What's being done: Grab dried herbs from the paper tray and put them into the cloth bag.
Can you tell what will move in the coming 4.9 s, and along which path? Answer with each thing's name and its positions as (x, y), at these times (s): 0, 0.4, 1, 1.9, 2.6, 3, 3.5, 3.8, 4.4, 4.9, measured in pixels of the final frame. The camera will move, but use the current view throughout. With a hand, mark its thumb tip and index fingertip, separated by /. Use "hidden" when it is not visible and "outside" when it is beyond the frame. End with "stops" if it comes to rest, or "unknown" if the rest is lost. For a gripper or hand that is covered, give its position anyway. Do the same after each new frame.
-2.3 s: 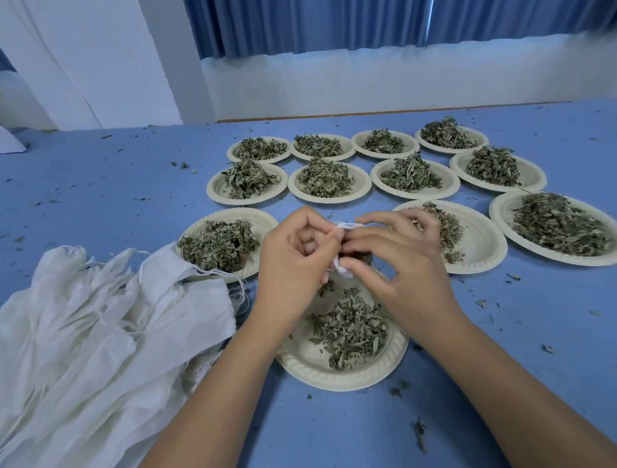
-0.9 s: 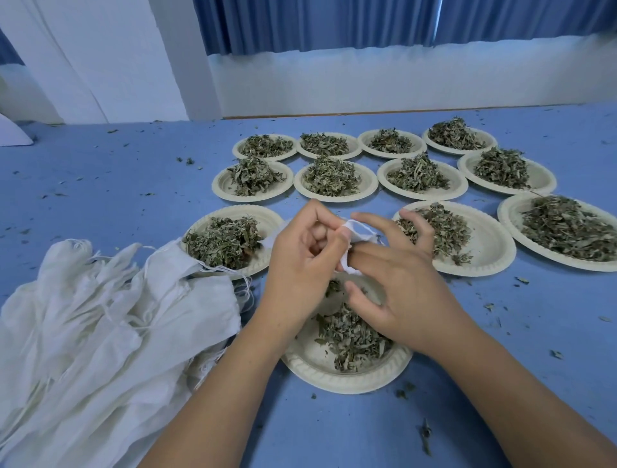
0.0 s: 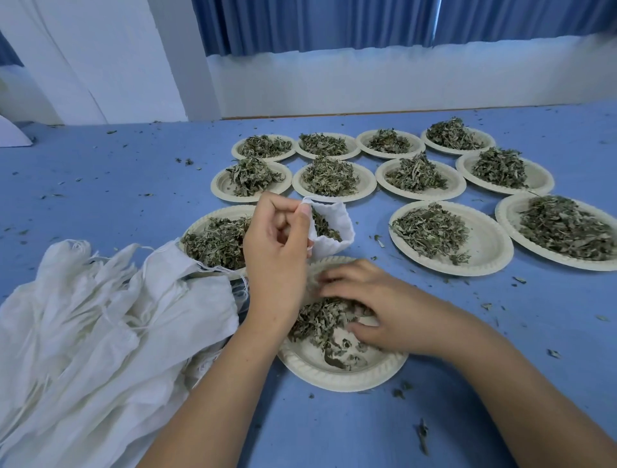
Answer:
white cloth drawstring bag: (328, 228) (330, 228) (351, 238) (351, 244) (346, 237) (346, 238) (348, 239) (347, 237) (353, 244) (349, 243)
bunch of dried herbs: (345, 311) (347, 287) (356, 244) (351, 250) hidden hidden hidden hidden hidden hidden
bunch of dried herbs: hidden hidden hidden hidden hidden hidden (345, 311) (339, 299) (362, 252) (350, 247)
left hand: (302, 201)/(305, 216) (303, 200)/(306, 216) (340, 228)/(344, 232) (340, 225)/(338, 233) (325, 217)/(325, 223) (325, 217)/(325, 224) (327, 218)/(327, 227) (326, 218)/(326, 224) (347, 230)/(349, 235) (341, 227)/(342, 234)
right hand: (341, 320)/(308, 291) (346, 287)/(333, 281) (363, 253)/(366, 247) (370, 246)/(352, 245) (338, 293)/(348, 323) (346, 297)/(349, 310) (337, 314)/(326, 310) (343, 293)/(331, 290) (357, 252)/(359, 237) (356, 259)/(355, 244)

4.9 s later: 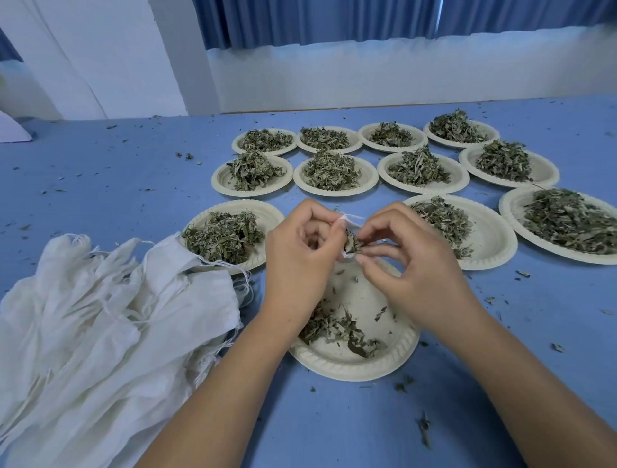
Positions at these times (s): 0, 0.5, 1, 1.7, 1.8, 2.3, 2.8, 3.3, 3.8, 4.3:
white cloth drawstring bag: (350, 236) (349, 232) (336, 224) (337, 226) (338, 225) (338, 226) (337, 225) (337, 226) (341, 229) (354, 238)
bunch of dried herbs: hidden hidden hidden (331, 331) (324, 332) (351, 339) (344, 336) (339, 343) (343, 298) (367, 244)
left hand: (342, 221)/(343, 228) (339, 216)/(339, 223) (311, 202)/(314, 212) (312, 203)/(313, 212) (312, 203)/(313, 212) (312, 202)/(315, 212) (310, 203)/(313, 212) (310, 202)/(313, 213) (319, 207)/(321, 214) (352, 224)/(348, 235)
right hand: (357, 253)/(357, 238) (390, 242)/(354, 239) (336, 294)/(315, 280) (347, 288)/(319, 276) (328, 317)/(303, 315) (348, 262)/(355, 311) (345, 339)/(325, 322) (332, 364)/(306, 343) (339, 309)/(326, 300) (363, 250)/(353, 237)

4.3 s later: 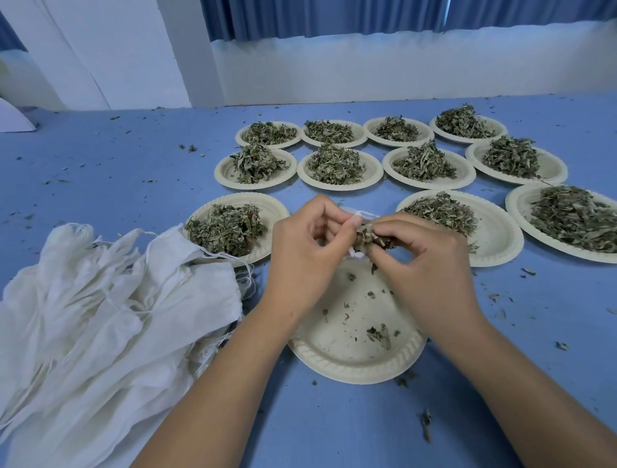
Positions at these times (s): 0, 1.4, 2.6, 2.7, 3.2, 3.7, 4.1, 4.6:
white cloth drawstring bag: (359, 232) (360, 235) (361, 229) (361, 232) (347, 220) (349, 222) (360, 234) (351, 233)
left hand: (357, 217)/(353, 228) (356, 218)/(352, 230) (352, 212)/(345, 224) (350, 212)/(346, 223) (324, 198)/(323, 210) (329, 203)/(327, 214) (352, 216)/(346, 227) (349, 214)/(347, 225)
right hand: (367, 243)/(358, 230) (359, 239)/(354, 238) (360, 248)/(347, 227) (369, 242)/(349, 230) (342, 297)/(351, 286) (362, 300)/(356, 298) (365, 241)/(376, 239) (347, 261)/(342, 257)

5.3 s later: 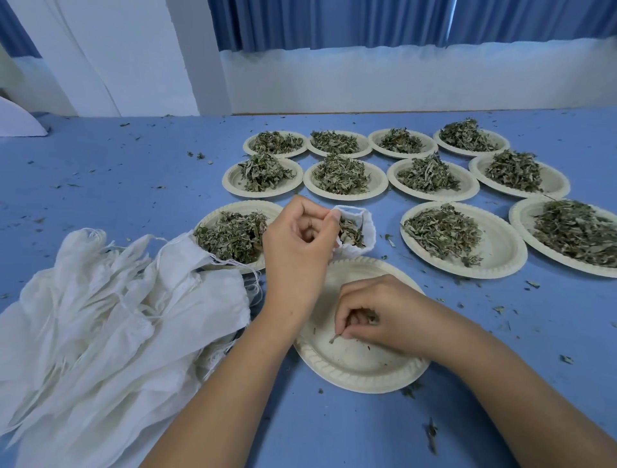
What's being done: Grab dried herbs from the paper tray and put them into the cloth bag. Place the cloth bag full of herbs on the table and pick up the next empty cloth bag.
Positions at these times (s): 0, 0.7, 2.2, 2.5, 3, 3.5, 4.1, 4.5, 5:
white cloth drawstring bag: (353, 231) (357, 232) (390, 226) (380, 212) stops
white cloth drawstring bag: (203, 292) (203, 292) (203, 292) (203, 292) (203, 292) (178, 269) (260, 246) (362, 214) (350, 252)
paper plate of dried herbs: (243, 236) (243, 236) (291, 223) (342, 269) (368, 321) (366, 318) (366, 329) stops
left hand: (335, 211)/(332, 223) (351, 221)/(348, 233) (306, 247)/(312, 244) (341, 311)/(351, 301) (357, 370)/(357, 356) (233, 279)/(239, 276) (354, 212)/(353, 219) (374, 230)/(365, 214) (366, 231)/(366, 217)
right hand: (341, 329)/(338, 332) (361, 267)/(349, 255) (427, 242)/(403, 252) (420, 232)/(407, 229) (384, 270)/(365, 256) (385, 268)/(366, 258) (366, 225)/(349, 232) (381, 216)/(375, 213) (357, 249)/(358, 250)

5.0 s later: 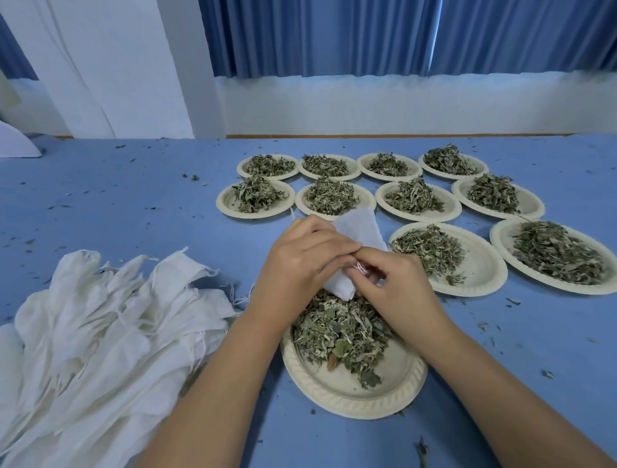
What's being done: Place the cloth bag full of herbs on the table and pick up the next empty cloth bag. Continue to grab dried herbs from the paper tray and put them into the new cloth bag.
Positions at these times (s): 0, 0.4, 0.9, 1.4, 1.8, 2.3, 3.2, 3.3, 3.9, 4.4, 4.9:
white cloth drawstring bag: (339, 271) (345, 246) (347, 246) (355, 240) (355, 235) (336, 227) (337, 250) (343, 248) (335, 243) (348, 252) (340, 250)
bunch of dried herbs: hidden hidden hidden hidden hidden (347, 305) (357, 296) (360, 280) (355, 265) (361, 273) (356, 263)
left hand: (354, 251)/(354, 237) (326, 236)/(328, 232) (342, 256)/(347, 251) (341, 255)/(351, 242) (353, 256)/(347, 238) (318, 235)/(326, 230) (317, 244)/(322, 236) (325, 250)/(330, 244) (337, 255)/(348, 252) (340, 251)/(347, 253) (336, 251)/(341, 254)
right hand: (346, 268)/(346, 269) (370, 250)/(381, 254) (346, 262)/(354, 243) (371, 250)/(374, 235) (371, 249)/(375, 241) (361, 256)/(366, 248) (359, 297)/(347, 286) (358, 287)/(348, 272) (371, 265)/(358, 253) (365, 271)/(354, 263) (352, 272)/(352, 250)

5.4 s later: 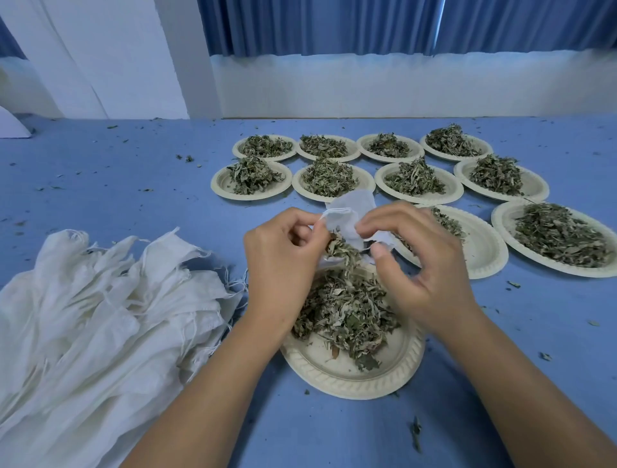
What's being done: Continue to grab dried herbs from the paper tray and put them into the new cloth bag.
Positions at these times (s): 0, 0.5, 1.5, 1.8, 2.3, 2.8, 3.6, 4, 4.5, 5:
white cloth drawstring bag: (341, 231) (337, 230) (346, 235) (329, 230) (333, 230) (344, 246) (338, 240) (348, 250) (344, 240) (355, 248)
bunch of dried herbs: hidden hidden hidden (351, 327) (355, 312) (376, 259) (350, 252) (358, 257) (351, 250) hidden
left hand: (325, 219)/(328, 225) (323, 217)/(330, 222) (334, 223)/(340, 228) (309, 211)/(316, 218) (315, 213)/(322, 221) (336, 232)/(341, 238) (328, 225)/(335, 230) (342, 241)/(347, 245) (332, 224)/(336, 231) (342, 229)/(347, 237)
right hand: (371, 238)/(356, 231) (337, 282)/(332, 247) (363, 259)/(338, 261) (338, 295)/(351, 326) (342, 321)/(327, 311) (369, 260)/(382, 230) (343, 271)/(336, 234) (354, 245)/(357, 240) (347, 260)/(347, 234) (342, 259)/(349, 239)

